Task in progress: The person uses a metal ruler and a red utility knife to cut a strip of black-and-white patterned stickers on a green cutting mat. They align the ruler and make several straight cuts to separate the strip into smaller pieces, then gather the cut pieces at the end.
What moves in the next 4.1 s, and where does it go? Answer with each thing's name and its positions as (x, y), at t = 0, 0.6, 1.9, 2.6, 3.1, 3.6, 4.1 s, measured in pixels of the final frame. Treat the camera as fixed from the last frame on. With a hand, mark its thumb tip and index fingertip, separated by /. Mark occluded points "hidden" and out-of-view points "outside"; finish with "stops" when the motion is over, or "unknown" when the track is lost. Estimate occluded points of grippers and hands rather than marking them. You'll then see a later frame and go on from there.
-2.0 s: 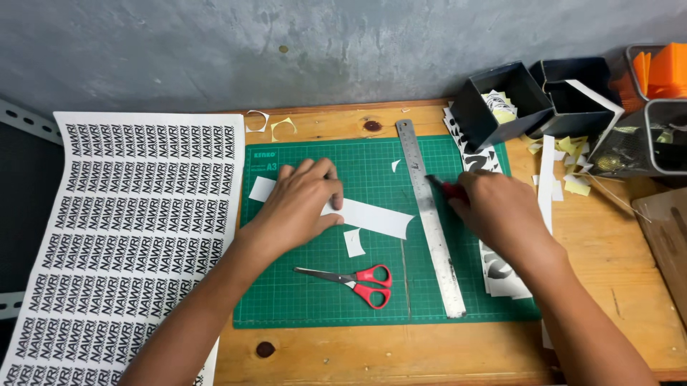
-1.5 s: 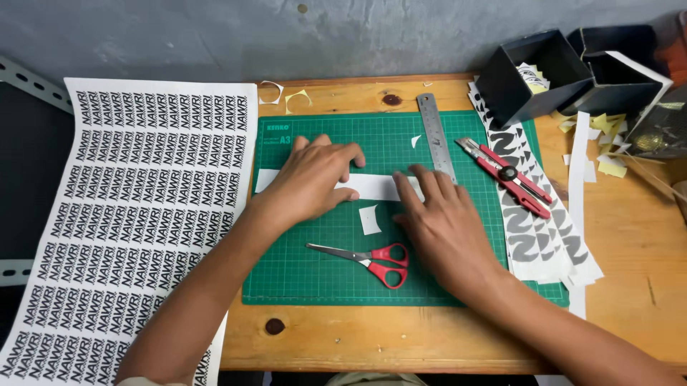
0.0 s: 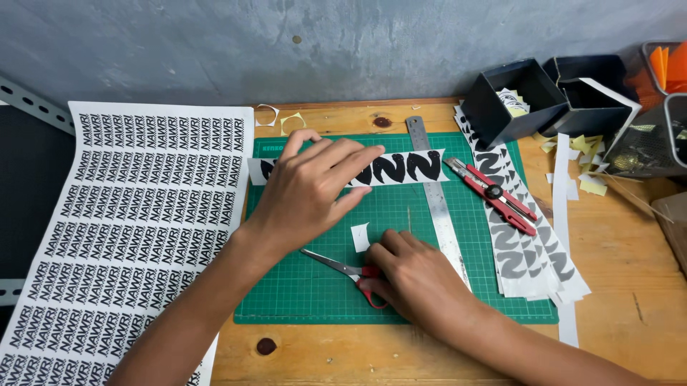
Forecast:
sticker strip with black N logos: (349, 168) (389, 197) (476, 180) (472, 180) (472, 181) (451, 205) (395, 154)
left hand: (369, 184)/(379, 151) (414, 224)/(403, 174) (372, 175)/(371, 190) (372, 172)/(366, 189) (372, 173)/(364, 190) (397, 205)/(397, 197) (387, 191)/(373, 195)
right hand: (365, 281)/(378, 268) (429, 179)/(451, 205) (484, 153)/(470, 161) (481, 153)/(468, 163) (479, 155)/(466, 163) (442, 188)/(426, 197) (446, 170)/(467, 131)

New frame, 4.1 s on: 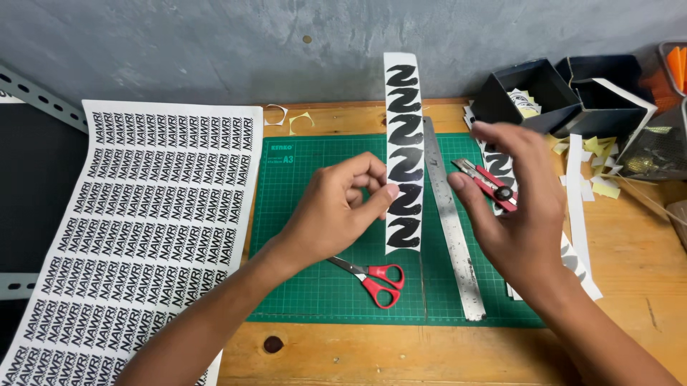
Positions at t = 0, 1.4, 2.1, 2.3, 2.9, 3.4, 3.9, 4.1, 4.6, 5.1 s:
sticker strip with black N logos: (404, 153) (329, 159) (348, 213) stops
red utility knife: (496, 190) (496, 190) (496, 190) (496, 190) (496, 190) (496, 190) (496, 185) (487, 178) (471, 185) (470, 174)
red-handled scissors: (363, 273) (363, 273) (363, 273) (363, 273) (458, 217) (504, 208) (547, 200) stops
metal ruler: (450, 217) (445, 217) (399, 212) (370, 183) (367, 197) (408, 227) (415, 235) (426, 232) stops
left hand: (396, 191)/(381, 194) (352, 190)/(356, 199) (400, 191)/(394, 194) (373, 164)/(367, 174) (368, 171)/(372, 172) (412, 215)/(394, 206) (405, 245)/(415, 210) (421, 241)/(429, 206) (436, 265)/(424, 197) (439, 270)/(423, 200)
right hand: (455, 169)/(477, 130) (446, 233)/(455, 203) (397, 222)/(394, 201) (399, 255)/(392, 236) (455, 231)/(459, 214) (494, 201)/(515, 181) (476, 189)/(491, 171) (466, 190)/(481, 171) (453, 200)/(457, 191) (451, 197)/(450, 184)

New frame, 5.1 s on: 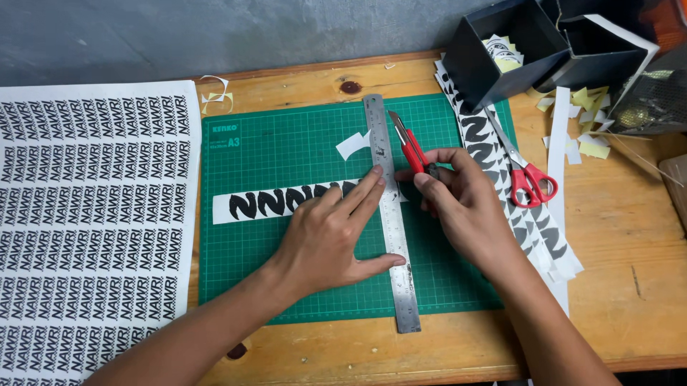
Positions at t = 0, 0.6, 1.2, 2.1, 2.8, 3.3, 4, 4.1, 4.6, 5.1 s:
red utility knife: (420, 163) (458, 138) (475, 129) (478, 121) (485, 120) (475, 124) (410, 211) (402, 218) (380, 223) (418, 248)
left hand: (405, 261)/(384, 182) (406, 252)/(387, 175) (408, 251)/(391, 177) (408, 251)/(392, 176) (410, 251)/(391, 177) (409, 254)/(392, 183) (406, 259)/(391, 202) (404, 259)/(392, 197) (399, 254)/(391, 199) (405, 262)/(382, 211)
right hand: (416, 176)/(415, 160) (451, 157)/(453, 146) (459, 157)/(461, 144) (460, 161)/(460, 145) (460, 162)/(460, 146) (456, 161)/(458, 146) (429, 230)/(431, 181) (427, 235)/(424, 185) (412, 254)/(416, 195) (452, 271)/(456, 211)

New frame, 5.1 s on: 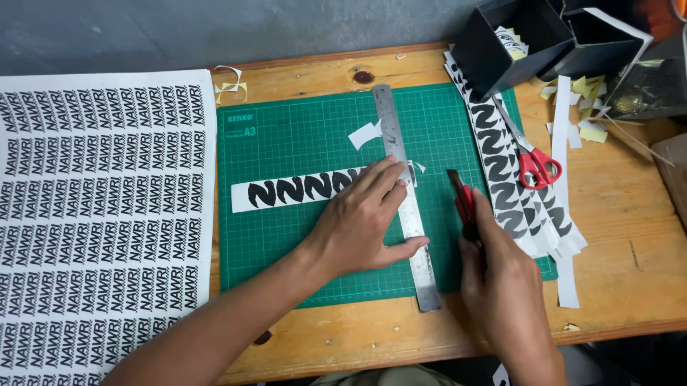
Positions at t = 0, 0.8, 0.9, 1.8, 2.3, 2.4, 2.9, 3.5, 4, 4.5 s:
red utility knife: (468, 212) (463, 119) (454, 127) (444, 130) (423, 121) (417, 118) (414, 106) (419, 122) stops
metal ruler: (407, 198) (398, 203) (399, 203) (377, 207) (372, 193) (372, 189) (374, 177) (376, 194) (375, 202) (378, 190)
left hand: (428, 241)/(405, 193) (429, 247)/(395, 186) (436, 248)/(389, 189) (393, 239)/(391, 178) (386, 225)/(374, 150) (385, 220)/(371, 146) (389, 203)/(375, 134) (392, 220)/(380, 151) (376, 248)/(382, 167) (400, 239)/(387, 157)
right hand: (472, 249)/(476, 191) (421, 159)/(474, 95) (418, 170)/(463, 104) (424, 175)/(453, 109) (397, 176)/(429, 96) (394, 171)/(421, 93) (396, 159)/(416, 83) (399, 177)/(422, 101) stops

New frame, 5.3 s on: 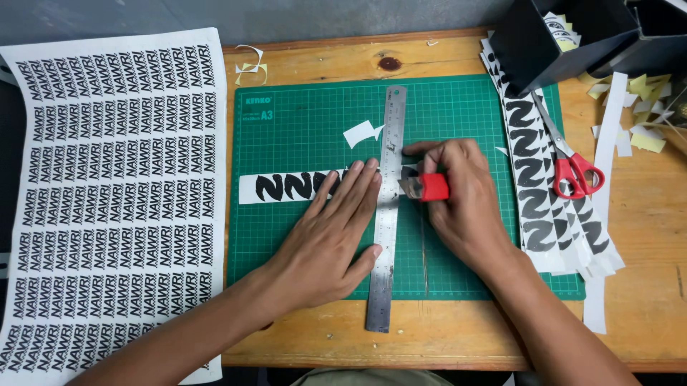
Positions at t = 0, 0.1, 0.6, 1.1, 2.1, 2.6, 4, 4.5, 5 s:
red utility knife: (432, 187) (429, 182) (448, 173) (426, 184) (428, 180) (431, 179) (509, 123) (505, 124) (501, 127)
left hand: (383, 246)/(383, 175) (384, 248)/(381, 175) (391, 245)/(386, 172) (402, 256)/(390, 177) (404, 249)/(387, 173) (404, 248)/(388, 174) (398, 242)/(388, 172) (405, 255)/(388, 173) (403, 254)/(388, 172)
right hand: (427, 175)/(431, 182) (432, 181)/(430, 180) (471, 194)/(447, 164) (434, 186)/(423, 151) (421, 183)/(419, 155) (427, 185)/(420, 155) (470, 141)/(468, 116) (465, 143)/(463, 117) (463, 146)/(461, 118)

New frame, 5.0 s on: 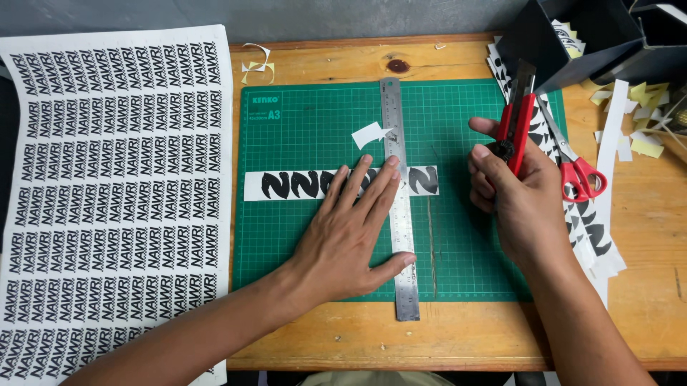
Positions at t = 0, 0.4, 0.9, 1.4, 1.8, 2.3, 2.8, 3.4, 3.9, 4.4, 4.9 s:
red utility knife: (514, 131) (490, 141) (442, 171) (441, 172) (445, 169) (483, 137) (432, 205) (407, 204) (406, 205) (431, 252) (488, 234)
metal ruler: (399, 198) (400, 199) (400, 199) (399, 199) (398, 199) (398, 200) (395, 202) (394, 202) (393, 202) (393, 204) (386, 208)
left hand: (414, 256)/(400, 174) (415, 257)/(401, 174) (416, 256)/(400, 171) (415, 259)/(398, 174) (415, 257)/(399, 173) (409, 239)/(391, 194) (403, 243)/(394, 188) (396, 240)/(389, 199) (396, 240)/(389, 201) (401, 244)/(390, 193) (401, 251)/(377, 203)
right hand: (477, 149)/(473, 122) (453, 168)/(453, 147) (415, 215)/(446, 186) (415, 216)/(445, 185) (423, 206)/(448, 182) (466, 154)/(462, 147) (427, 229)/(437, 170) (402, 230)/(415, 175) (405, 231)/(413, 174) (423, 280)/(435, 221) (474, 247)/(500, 204)

